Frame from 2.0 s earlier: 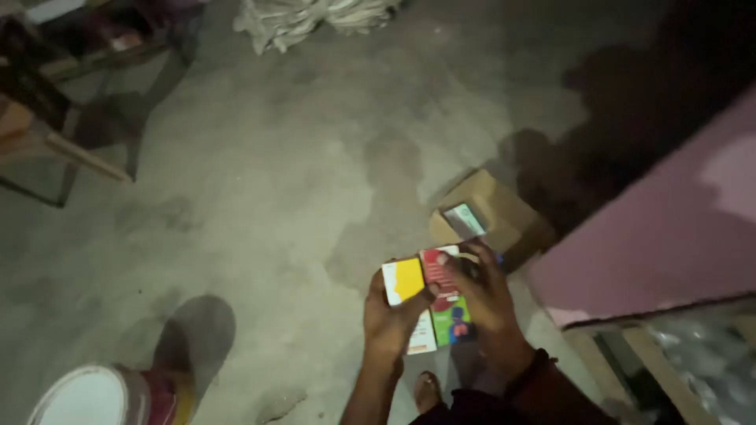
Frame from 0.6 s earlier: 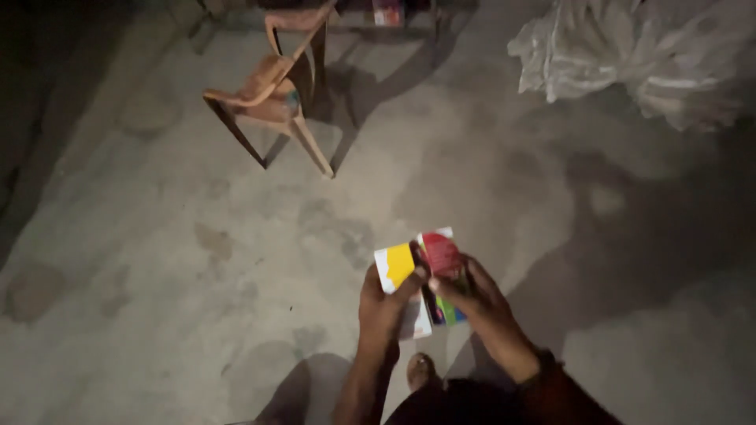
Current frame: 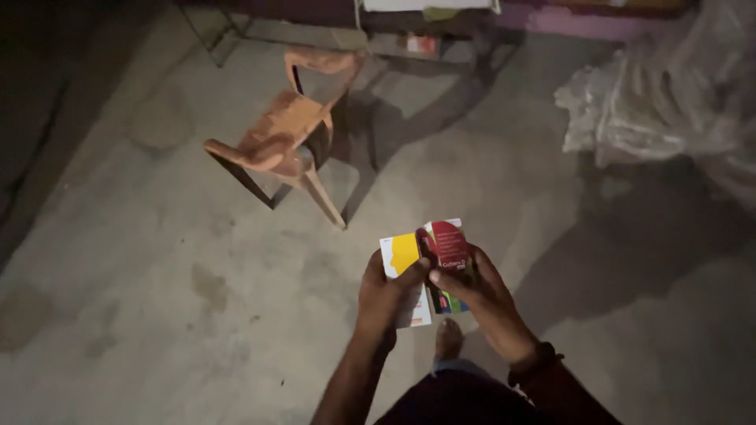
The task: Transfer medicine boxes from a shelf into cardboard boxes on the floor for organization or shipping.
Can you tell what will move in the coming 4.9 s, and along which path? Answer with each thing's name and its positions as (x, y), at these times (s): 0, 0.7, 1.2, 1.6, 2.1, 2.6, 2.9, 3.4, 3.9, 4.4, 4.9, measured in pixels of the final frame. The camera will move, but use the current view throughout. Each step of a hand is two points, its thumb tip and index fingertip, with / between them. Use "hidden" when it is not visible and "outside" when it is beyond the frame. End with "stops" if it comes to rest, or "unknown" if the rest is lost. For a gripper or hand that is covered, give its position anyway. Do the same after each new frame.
small yellow and white medicine box: (405, 280) (443, 118) (473, 50) (491, 34) outside outside outside outside outside outside hidden
small red and green medicine box: (448, 266) outside outside outside outside outside outside outside outside outside hidden
left hand: (422, 261)/(415, 248) (452, 98)/(451, 108) (489, 37)/(483, 40) (498, 19)/(496, 29) outside outside/(480, 0) outside (462, 4)/(458, 9) outside outside/(406, 1) (392, 14)/(384, 26)
right hand: (437, 277)/(444, 246) (479, 102)/(478, 99) (511, 53)/(506, 62) (528, 14)/(516, 27) (535, 5)/(535, 0) (510, 4)/(510, 5) (495, 8)/outside outside outside outside outside/(378, 5)

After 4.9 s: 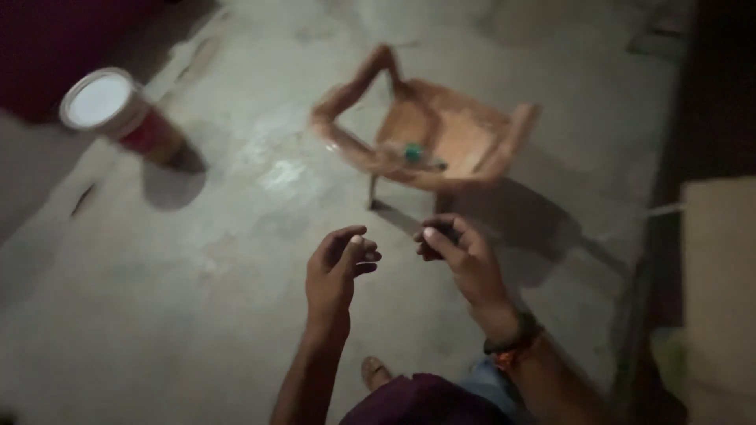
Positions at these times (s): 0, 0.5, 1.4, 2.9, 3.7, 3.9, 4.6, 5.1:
left hand: (357, 238)/(364, 230) (216, 231)/(224, 224) outside outside outside outside outside outside
right hand: (432, 232)/(424, 226) (284, 187)/(281, 185) outside outside outside outside outside outside

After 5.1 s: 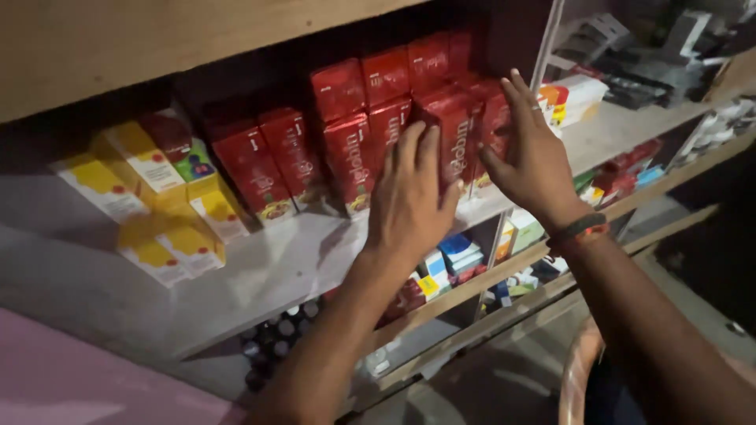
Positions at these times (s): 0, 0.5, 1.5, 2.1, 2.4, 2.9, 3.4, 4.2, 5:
tall red Iglobin syrup box: (452, 139) (441, 144) (387, 286) outside outside outside hidden hidden hidden
tall red Iglobin syrup box: (491, 130) (479, 131) (468, 252) outside outside outside hidden hidden hidden
left hand: (459, 185)/(431, 126) (466, 144)/(451, 96) (414, 276)/(340, 244) outside outside unknown
right hand: (482, 151)/(507, 79) (484, 146)/(495, 86) (489, 229)/(522, 168) outside outside unknown

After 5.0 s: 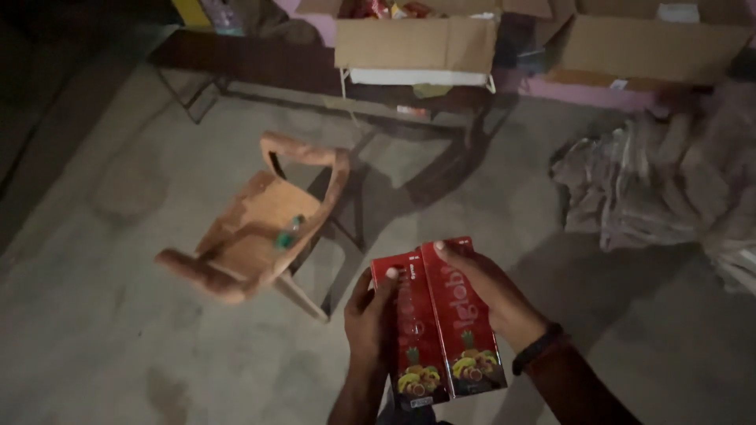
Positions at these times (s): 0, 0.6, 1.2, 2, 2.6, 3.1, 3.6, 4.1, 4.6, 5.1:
tall red Iglobin syrup box: (410, 329) (411, 207) (426, 177) (399, 153) (396, 86) (435, 73) (447, 45) (447, 45) hidden hidden
tall red Iglobin syrup box: (464, 316) (453, 182) (467, 159) (473, 134) (461, 90) (463, 61) (474, 43) (474, 43) hidden hidden
left hand: (388, 272)/(387, 265) (401, 162)/(397, 163) (413, 138)/(403, 141) (378, 119)/(367, 128) (391, 68)/(371, 70) (445, 59)/(434, 60) (435, 74)/(428, 77) (385, 38)/(385, 42) (298, 7)/(296, 19) (290, 90)/(287, 106)
right hand: (441, 245)/(429, 257) (449, 127)/(432, 141) (460, 112)/(448, 122) (477, 86)/(464, 95) (466, 55)/(470, 68) (459, 45)/(458, 49) (463, 38)/(458, 47) (447, 2)/(438, 22) outside (237, 45)/(255, 75)

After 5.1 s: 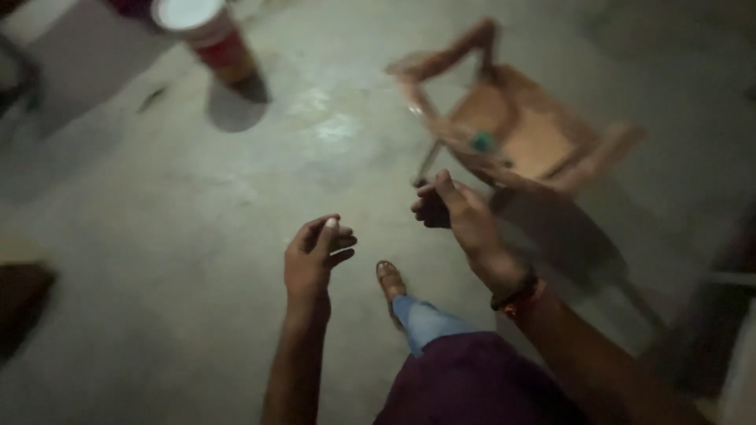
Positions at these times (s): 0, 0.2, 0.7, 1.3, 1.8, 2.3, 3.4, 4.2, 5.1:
left hand: (333, 223)/(339, 217) (260, 225)/(268, 222) (75, 262)/(92, 258) outside outside outside outside outside outside
right hand: (445, 173)/(421, 196) (346, 145)/(335, 175) (135, 152)/(149, 182) outside outside outside outside outside outside

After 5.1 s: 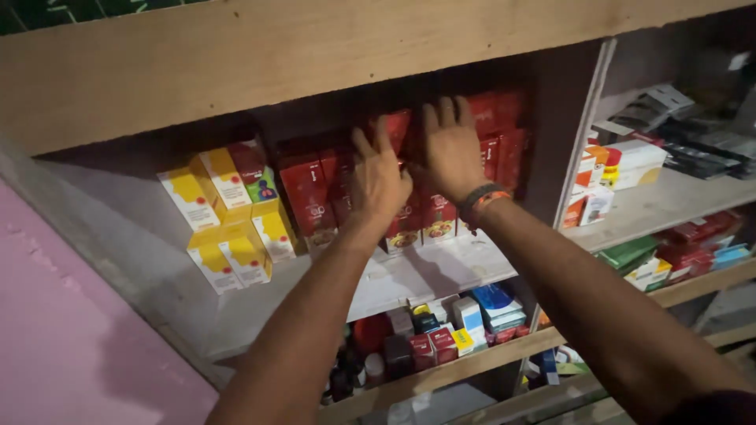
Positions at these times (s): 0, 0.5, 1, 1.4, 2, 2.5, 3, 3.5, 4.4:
tall red Iglobin syrup box: (393, 126) (386, 131) (356, 147) (361, 156) (345, 279) outside hidden hidden hidden
tall red Iglobin syrup box: (435, 120) (435, 120) (429, 135) (432, 145) (449, 195) outside outside hidden hidden
left hand: (405, 174)/(382, 117) (402, 145)/(381, 120) (381, 154)/(329, 137) (385, 164)/(335, 143) (330, 330)/(295, 312) outside unknown
right hand: (410, 166)/(429, 103) (408, 120)/(437, 100) (403, 138)/(439, 116) (414, 162)/(462, 109) (465, 238)/(516, 207) outside outside unknown

